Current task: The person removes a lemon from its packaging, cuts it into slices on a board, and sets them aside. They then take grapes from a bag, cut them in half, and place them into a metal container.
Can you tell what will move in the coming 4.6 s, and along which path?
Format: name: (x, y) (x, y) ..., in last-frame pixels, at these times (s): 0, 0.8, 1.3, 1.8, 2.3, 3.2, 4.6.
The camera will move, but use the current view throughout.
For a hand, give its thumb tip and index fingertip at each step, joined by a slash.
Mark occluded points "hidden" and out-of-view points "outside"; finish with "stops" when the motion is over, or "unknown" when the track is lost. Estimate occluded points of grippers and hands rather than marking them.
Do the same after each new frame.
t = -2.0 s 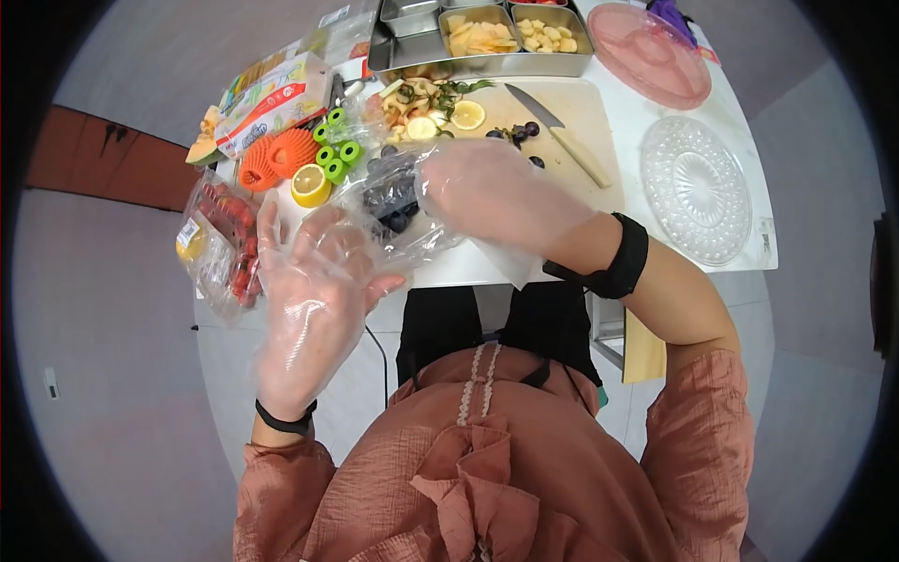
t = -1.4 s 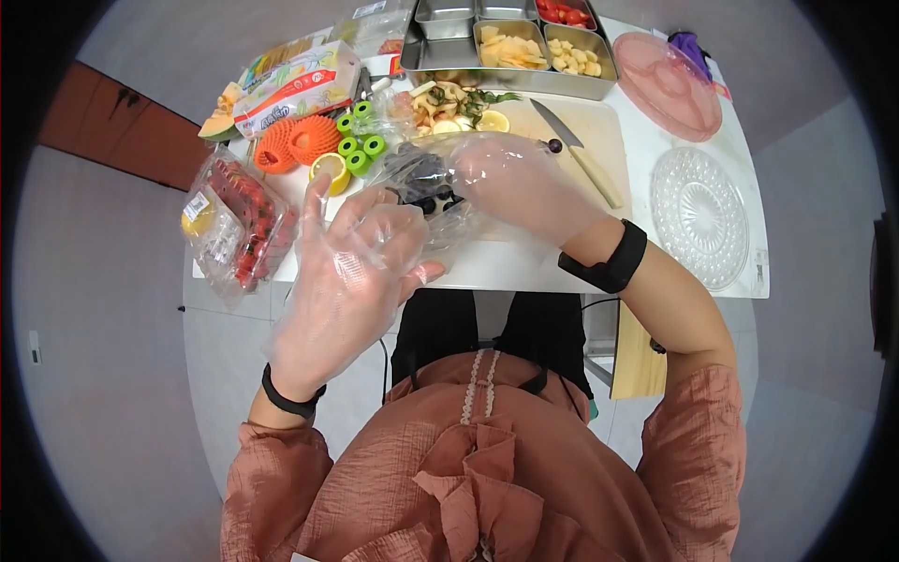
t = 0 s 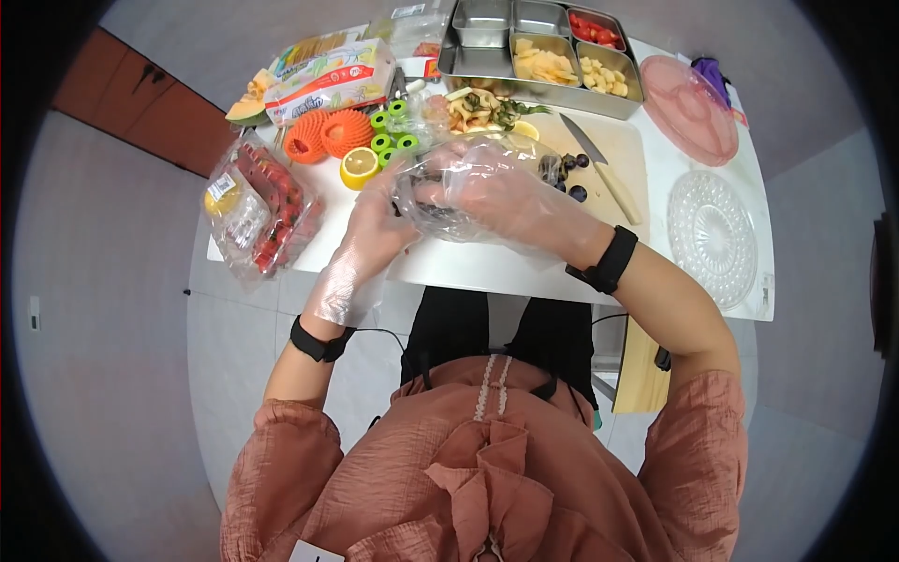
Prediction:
right hand: (455, 205)/(430, 195) (452, 198)/(436, 181) (457, 193)/(429, 181) (456, 201)/(436, 182) (492, 177)/(481, 162) (481, 215)/(495, 192) (465, 215)/(477, 184)

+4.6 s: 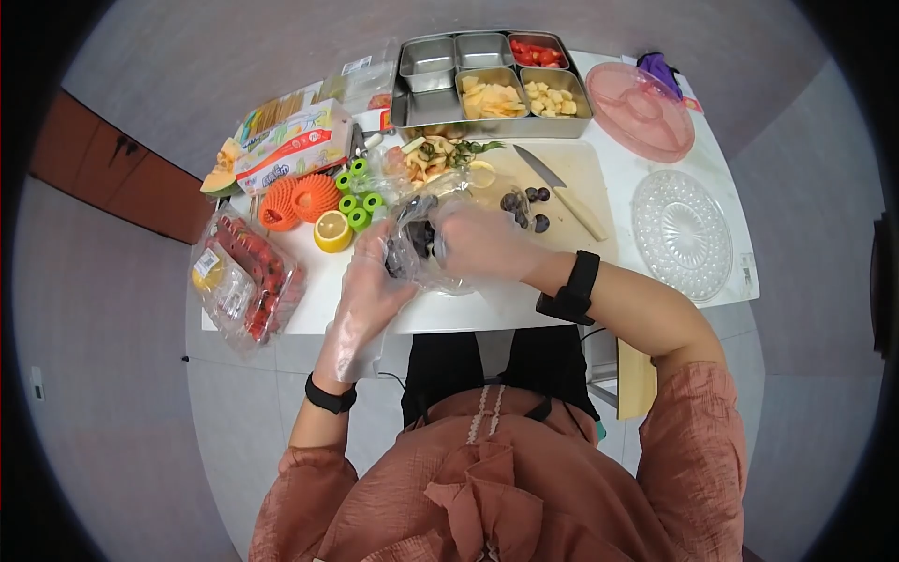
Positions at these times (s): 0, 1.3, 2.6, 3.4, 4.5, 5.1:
clear plastic bag of dark grapes: (424, 242) (419, 243) (429, 242) (425, 239) (454, 229) (442, 217)
left hand: (411, 282)/(387, 221) (412, 279)/(387, 222) (411, 279)/(388, 223) (412, 283)/(385, 224) (441, 230)/(414, 182) (435, 234)/(406, 185)
right hand: (435, 263)/(443, 231) (441, 254)/(449, 247) (442, 236)/(429, 221) (443, 212)/(448, 203) (435, 216)/(435, 209) (443, 201)/(456, 190)

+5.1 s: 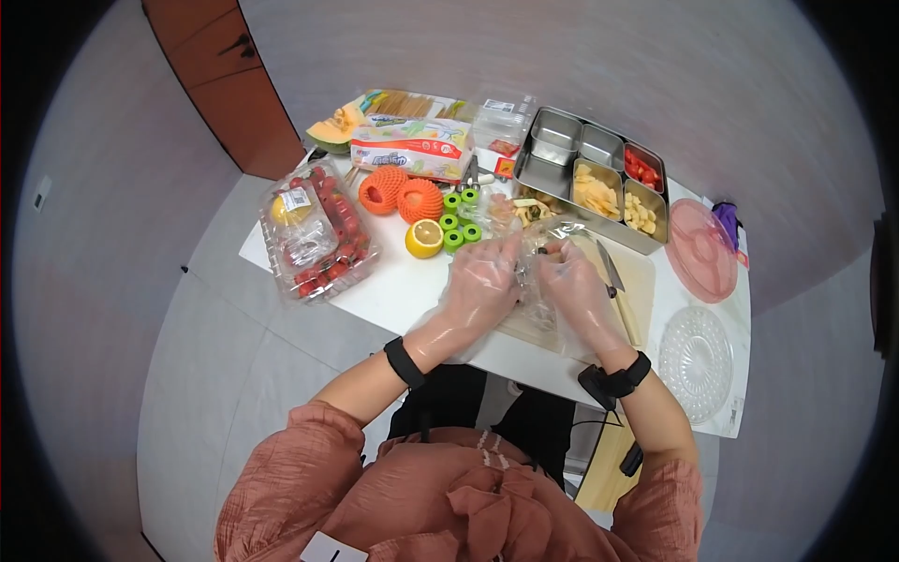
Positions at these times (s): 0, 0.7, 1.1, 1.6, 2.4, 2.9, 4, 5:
clear plastic bag of dark grapes: (531, 274) (527, 280) (531, 276) (530, 272) (522, 273) (518, 275) (509, 288) (507, 282)
handful of dark grapes: hidden (560, 270) (568, 268) (614, 267) (592, 272) (597, 268) (607, 270) (607, 270)
left hand: (517, 285)/(518, 234) (508, 278)/(514, 243) (507, 277)/(512, 246) (513, 277)/(513, 243) (495, 287)/(491, 257) (478, 306)/(484, 256) (461, 313)/(466, 263) (469, 298)/(462, 255)
right hand: (539, 261)/(549, 257) (558, 255)/(554, 257) (568, 256)/(562, 257) (619, 255)/(606, 249) (593, 277)/(593, 268) (600, 278)/(592, 260) (542, 327)/(544, 325) (529, 271)/(522, 260)

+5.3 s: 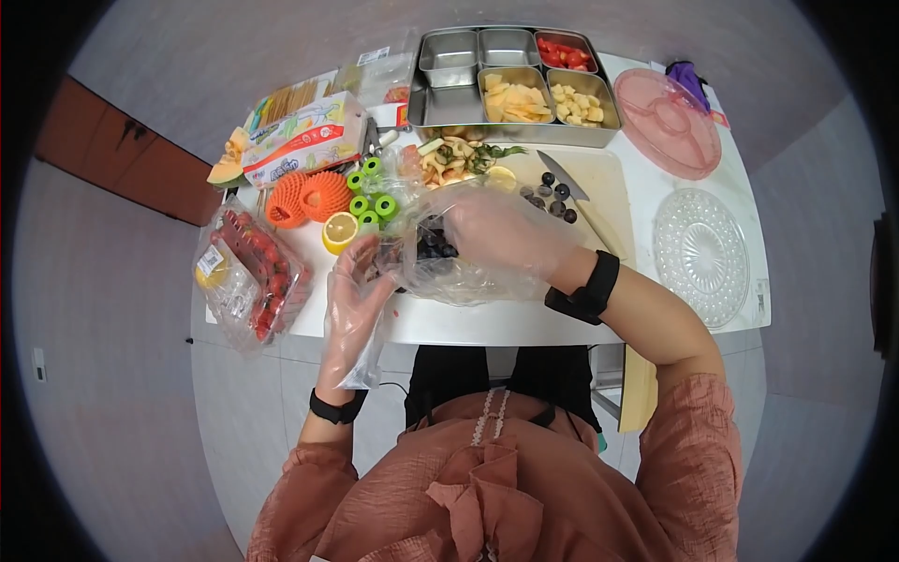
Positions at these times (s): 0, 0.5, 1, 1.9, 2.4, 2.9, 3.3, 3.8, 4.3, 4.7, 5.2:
handful of dark grapes: hidden hidden hidden (448, 235) (448, 238) (452, 238) (464, 226) (590, 164) (570, 190) (568, 204) (560, 197)
left hand: (395, 276)/(373, 238) (393, 274)/(374, 239) (392, 273)/(374, 240) (394, 274)/(377, 241) (394, 271)/(378, 239) (397, 274)/(378, 239) (396, 277)/(374, 243) (393, 279)/(376, 243) (402, 290)/(376, 243) (404, 292)/(376, 241) (410, 294)/(376, 236)
right hand: (455, 225)/(448, 215) (452, 239)/(442, 216) (447, 250)/(460, 238) (458, 239)/(439, 239) (443, 247)/(443, 247) (435, 245)/(438, 246) (451, 240)/(451, 234) (567, 194)/(548, 183) (579, 208)/(565, 183) (584, 222)/(566, 174) (601, 216)/(585, 179)

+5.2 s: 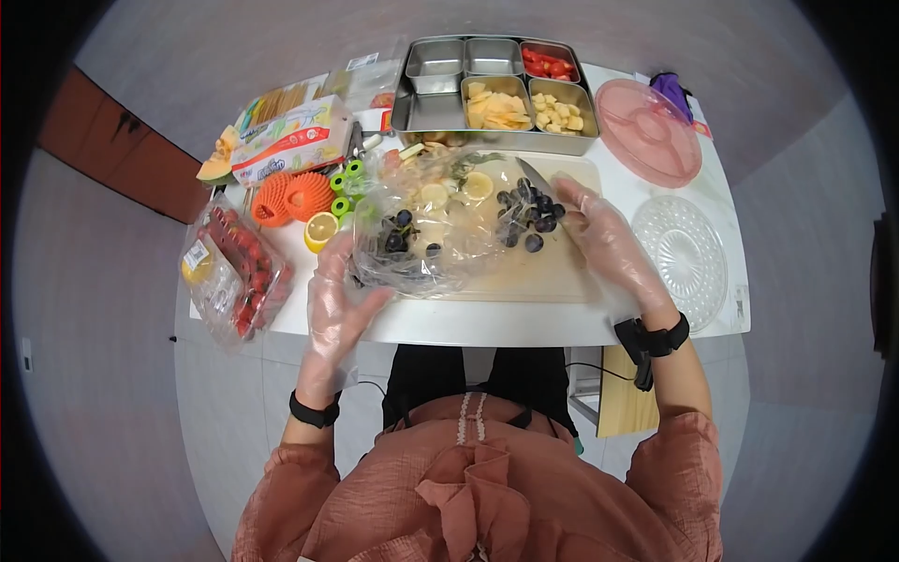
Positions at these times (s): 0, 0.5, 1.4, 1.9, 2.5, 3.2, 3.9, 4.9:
clear plastic bag of dark grapes: (414, 233) (412, 233) (410, 236) (402, 231) (403, 254) (411, 263) (409, 239) (385, 241)
single dark grape: (559, 211) (558, 222) (555, 258) (548, 237) hidden hidden hidden hidden
left hand: (386, 293)/(355, 236) (383, 292)/(358, 234) (383, 292)/(362, 237) (391, 293)/(389, 255) (412, 330)/(421, 325) (403, 317)/(407, 312) (404, 314)/(302, 230) (346, 236)/(347, 223)
right hand: (574, 221)/(560, 185) (581, 226)/(566, 197) (566, 267)/(555, 239) (582, 223)/(582, 204) (450, 265)/(447, 261) (442, 265)/(433, 253) (564, 206)/(563, 186) (512, 256)/(493, 188)

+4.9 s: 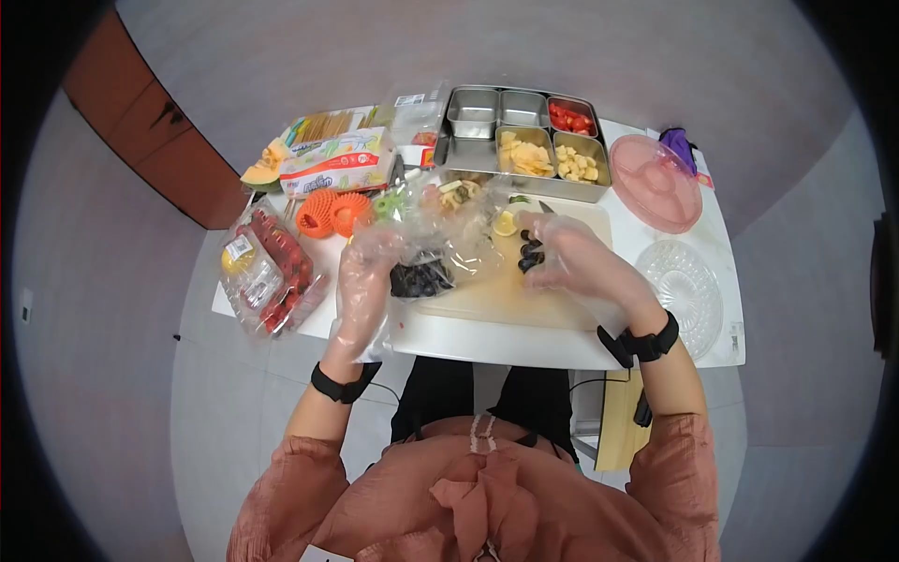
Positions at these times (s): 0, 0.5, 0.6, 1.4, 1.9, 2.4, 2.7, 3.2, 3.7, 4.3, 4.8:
clear plastic bag of dark grapes: (428, 257) (426, 241) (426, 242) (526, 85) (501, 80) (462, 67) (468, 88) (486, 110) (465, 126) (419, 93) (394, 120)
clear plastic clamshell box: (416, 115) (416, 115) (416, 115) (417, 103) (418, 112) (397, 107) (417, 110) (418, 109) (406, 113) (384, 102) (378, 110)
left hand: (395, 248)/(396, 238) (420, 207)/(428, 197) (431, 197)/(436, 188) (414, 122)/(411, 90) (431, 116)/(410, 101) (407, 95)/(403, 97) (429, 119)/(405, 94) (445, 113)/(417, 111) (421, 101)/(416, 107) (374, 71)/(384, 82) (392, 79)/(400, 86)
right hand: (534, 281)/(523, 222) (428, 263)/(411, 190) (420, 258)/(400, 186) (537, 58)/(537, 57) (504, 51)/(514, 56) (475, 53)/(471, 49) (472, 68)/(471, 66) (484, 89)/(480, 89) (464, 106)/(457, 107) (420, 70)/(418, 73) (403, 110)/(408, 109)

